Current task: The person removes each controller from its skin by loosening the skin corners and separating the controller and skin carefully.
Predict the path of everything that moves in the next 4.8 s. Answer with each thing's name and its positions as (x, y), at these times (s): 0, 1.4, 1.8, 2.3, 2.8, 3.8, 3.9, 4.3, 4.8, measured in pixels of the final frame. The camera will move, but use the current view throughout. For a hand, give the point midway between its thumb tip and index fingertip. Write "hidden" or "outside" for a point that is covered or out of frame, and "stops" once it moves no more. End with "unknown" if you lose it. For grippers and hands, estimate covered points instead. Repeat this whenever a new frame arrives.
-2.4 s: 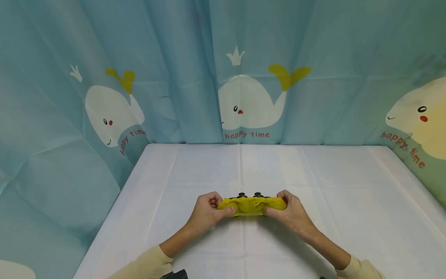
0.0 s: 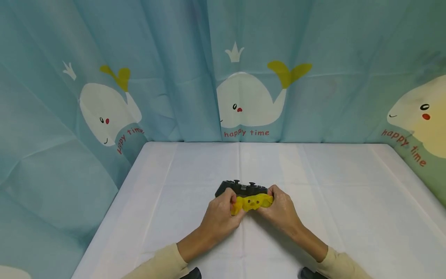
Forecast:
yellow silicone controller skin: (253, 202) (253, 209) (256, 218) (266, 218) (261, 226) (250, 202) (250, 202) (249, 212) (250, 196)
left hand: (238, 205) (237, 194) (237, 188) (236, 192) (242, 205) (228, 197) (223, 196) (224, 200) (232, 191)
right hand: (263, 203) (264, 205) (266, 210) (272, 221) (269, 226) (273, 208) (276, 205) (277, 208) (264, 201)

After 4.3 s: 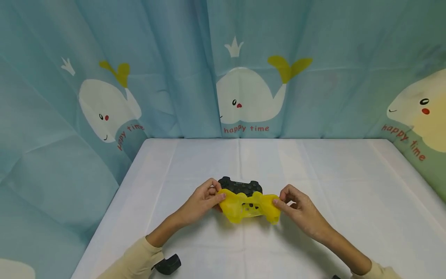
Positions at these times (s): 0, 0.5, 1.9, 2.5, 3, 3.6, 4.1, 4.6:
yellow silicone controller skin: (249, 207) (250, 191) (249, 233) (249, 235) (248, 227) (250, 230) stops
left hand: (224, 195) (232, 186) (229, 234) (231, 233) (235, 223) (230, 234) (226, 228) (230, 238)
right hand: (277, 203) (264, 196) (269, 243) (270, 231) (261, 221) (270, 224) (274, 224) (275, 229)

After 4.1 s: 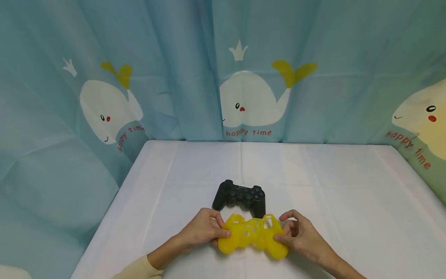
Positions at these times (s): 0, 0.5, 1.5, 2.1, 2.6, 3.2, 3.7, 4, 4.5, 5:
yellow silicone controller skin: (253, 234) (254, 236) (296, 212) (313, 203) (320, 198) (323, 198) stops
left hand: (227, 234) (231, 245) (273, 219) (290, 208) (298, 201) (300, 205) (303, 205) (299, 204) (244, 165) (220, 184)
right hand: (276, 231) (277, 236) (322, 212) (339, 202) (344, 199) (349, 199) (348, 202) (348, 191) (297, 178) (271, 195)

